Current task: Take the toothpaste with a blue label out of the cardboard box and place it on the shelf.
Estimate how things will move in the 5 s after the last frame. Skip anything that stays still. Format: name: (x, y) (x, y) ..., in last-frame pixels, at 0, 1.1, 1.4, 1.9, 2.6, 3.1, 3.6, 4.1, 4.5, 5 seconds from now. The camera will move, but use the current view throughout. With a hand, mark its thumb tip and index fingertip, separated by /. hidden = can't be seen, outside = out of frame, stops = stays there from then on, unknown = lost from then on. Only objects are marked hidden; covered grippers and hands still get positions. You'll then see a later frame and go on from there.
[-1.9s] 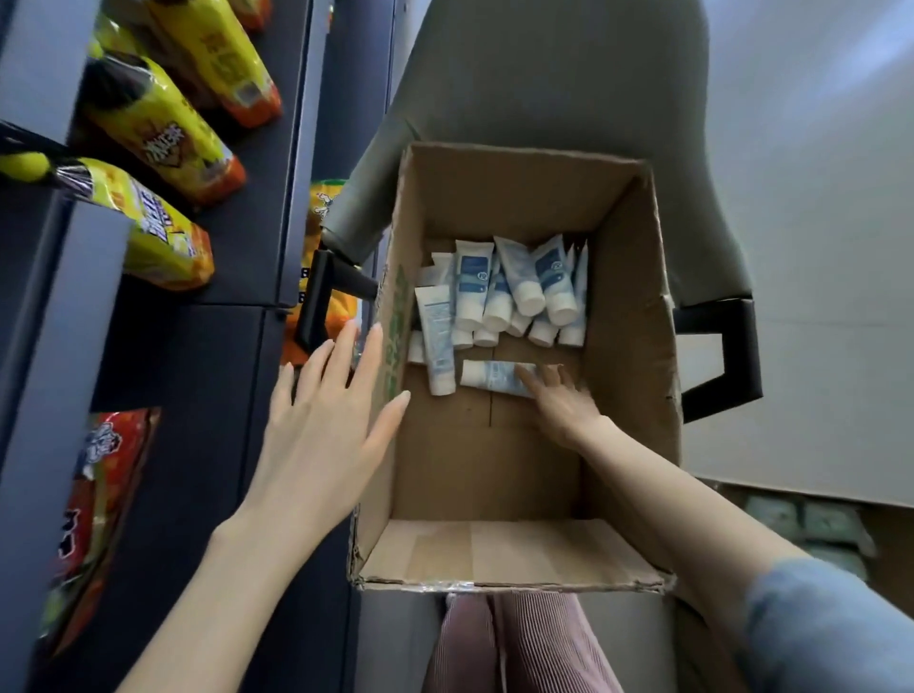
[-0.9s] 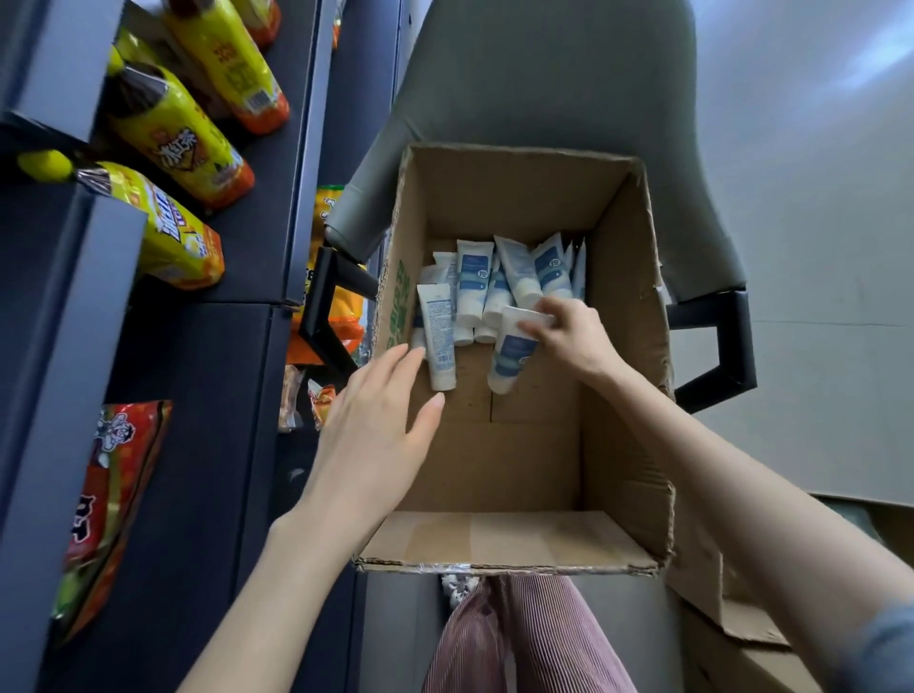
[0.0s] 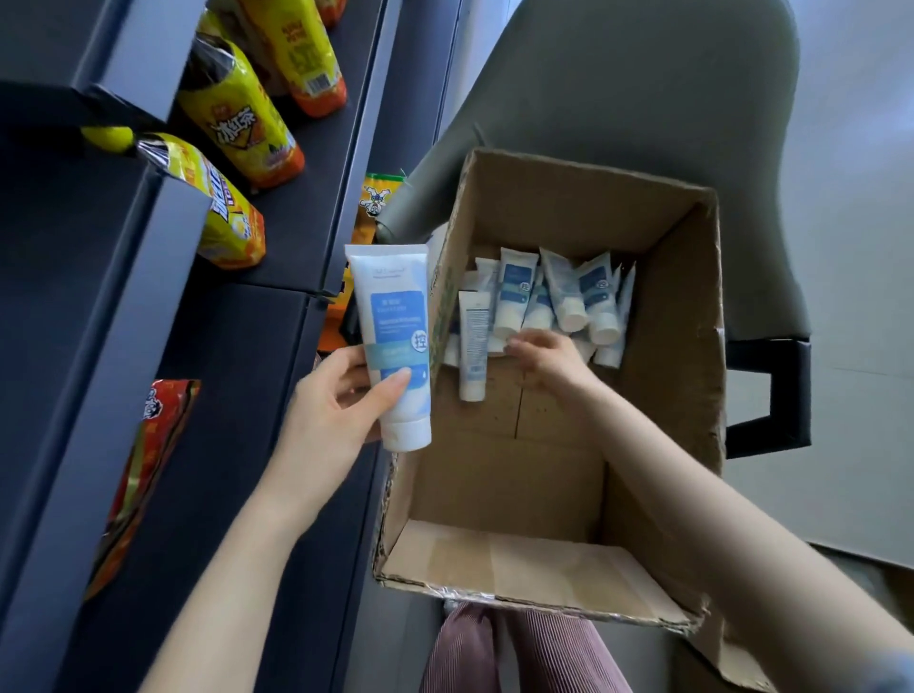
white tube with blue label: (396, 344) (318, 351) hidden hidden hidden hidden hidden hidden hidden hidden
white tube with blue label: (473, 344) (498, 356) (567, 420) hidden hidden hidden hidden hidden hidden hidden
left hand: (409, 377)/(406, 351) (347, 377)/(343, 344) (237, 584)/(234, 491) unknown
right hand: (507, 339)/(509, 339) (499, 377)/(487, 358) (574, 444)/(521, 393) unknown

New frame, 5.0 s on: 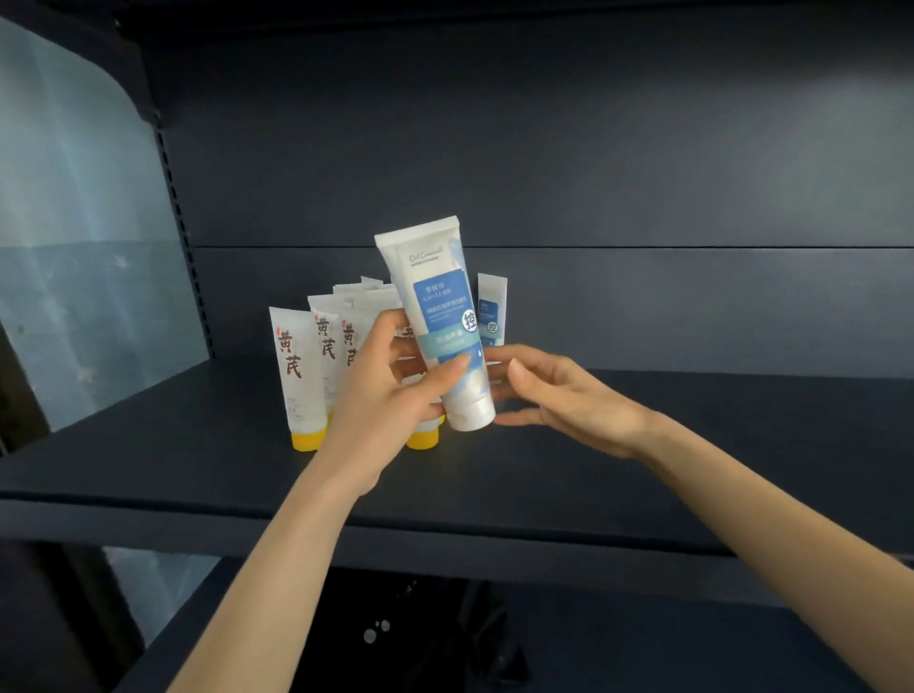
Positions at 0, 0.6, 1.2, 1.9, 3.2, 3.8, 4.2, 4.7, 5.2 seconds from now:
white tube with blue label: (440, 321) (490, 348) (547, 321) (527, 321) (533, 327) stops
left hand: (467, 359)/(442, 321) (505, 379)/(484, 332) (408, 474)/(380, 404) (380, 461)/(356, 399) (771, 637)/(699, 504) outside outside outside outside
right hand: (499, 364)/(467, 357) (489, 418)/(486, 369) (533, 356)/(556, 338) (510, 356)/(537, 337) outside unknown

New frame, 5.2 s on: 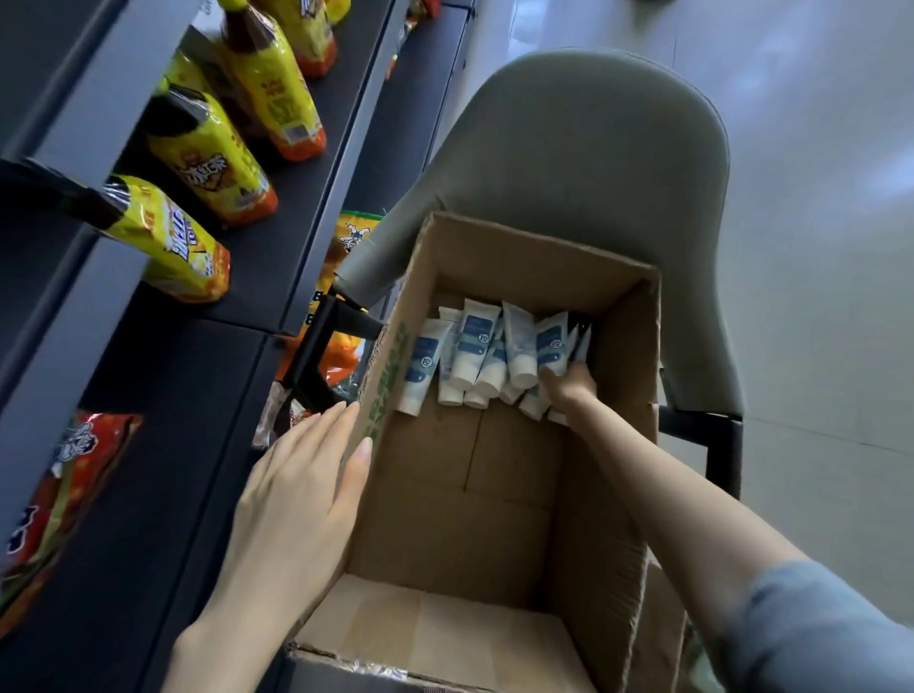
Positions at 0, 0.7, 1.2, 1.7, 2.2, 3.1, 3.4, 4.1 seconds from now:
white tube with blue label: (551, 347) (471, 385) (435, 395) (360, 378) (321, 416) hidden hidden hidden
left hand: (364, 444)/(358, 390) (466, 395)/(470, 378) (457, 406)/(451, 380) (375, 381)/(381, 360) (330, 420)/(337, 391) unknown
right hand: (541, 365)/(564, 362) (492, 429)/(473, 401) (457, 455)/(442, 418) (509, 367)/(520, 341) (509, 363)/(530, 343) unknown

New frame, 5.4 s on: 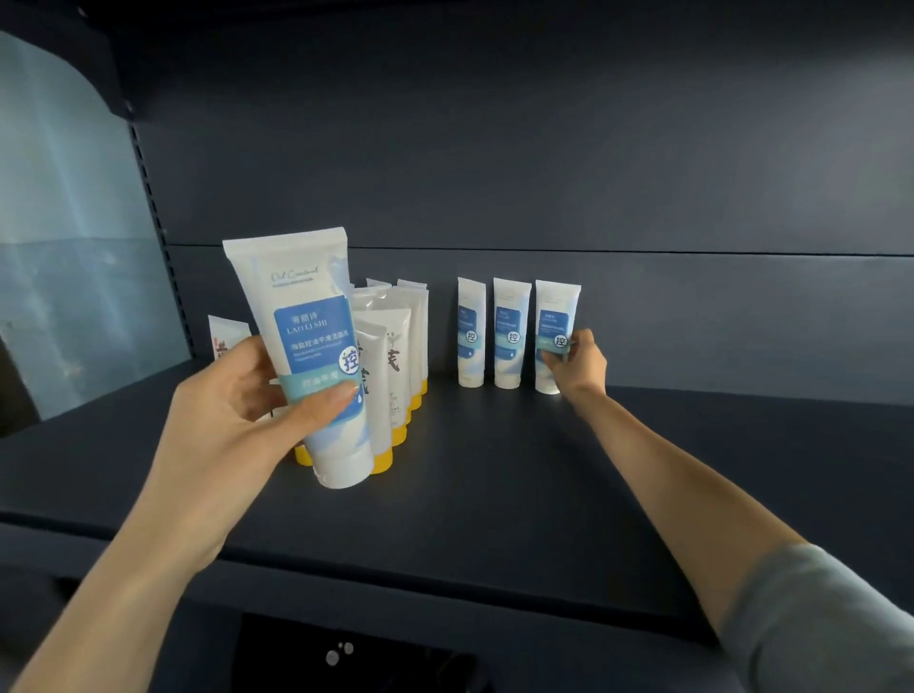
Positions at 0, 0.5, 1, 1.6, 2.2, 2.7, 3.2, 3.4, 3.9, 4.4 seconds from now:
white tube with blue label: (311, 356) (267, 366) (337, 360) (415, 318) (459, 344) (461, 340) (454, 341) (454, 341) (454, 341) hidden
left hand: (341, 396)/(334, 342) (297, 402)/(296, 350) (380, 396)/(360, 352) (333, 432)/(328, 353) (184, 541)/(218, 430) (210, 527)/(239, 435) (253, 570)/(296, 454) (307, 599)/(343, 481) outside/(663, 662) outside
right hand: (544, 352)/(565, 343) (550, 357)/(574, 334) (338, 462)/(361, 360) (391, 364)/(414, 310) (442, 373)/(475, 343) (444, 370)/(477, 354) (503, 416)/(541, 386) (598, 537)/(656, 467) outside unknown

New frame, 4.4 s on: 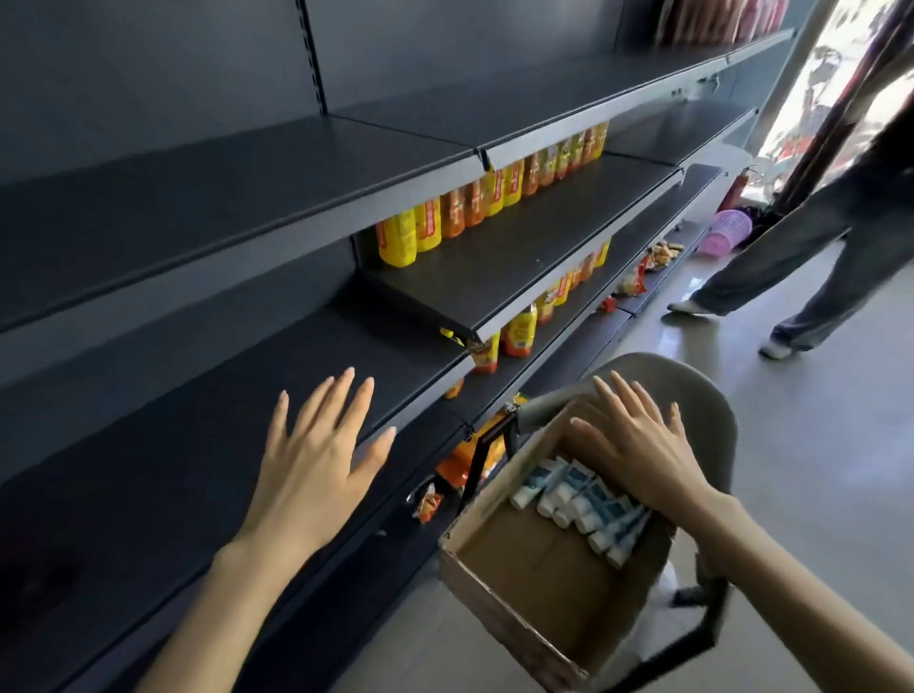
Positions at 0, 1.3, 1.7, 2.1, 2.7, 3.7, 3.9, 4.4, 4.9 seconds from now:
white tube with blue label: (583, 502) (583, 502) (592, 495) (589, 499) (560, 475) (507, 430) (503, 427) (475, 432) (407, 454)
white tube with blue label: (568, 484) (568, 484) (568, 484) (568, 484) (568, 484) (571, 479) (571, 484) (572, 485) (545, 440)
left hand: (392, 430)/(367, 375) (518, 444)/(511, 423) (533, 459)/(528, 440) (539, 467)/(533, 449) (549, 452)/(544, 433) (516, 431)/(515, 424) (512, 430)/(512, 421) (487, 435)/(484, 427) (423, 464)/(420, 451)
right hand: (577, 420)/(594, 372) (580, 501)/(603, 513) (573, 489)/(591, 504) (573, 500)/(586, 509) (548, 483)/(550, 485) (556, 471)/(573, 480) (552, 470)/(581, 487) (554, 486)/(568, 487) (527, 458)/(535, 445)

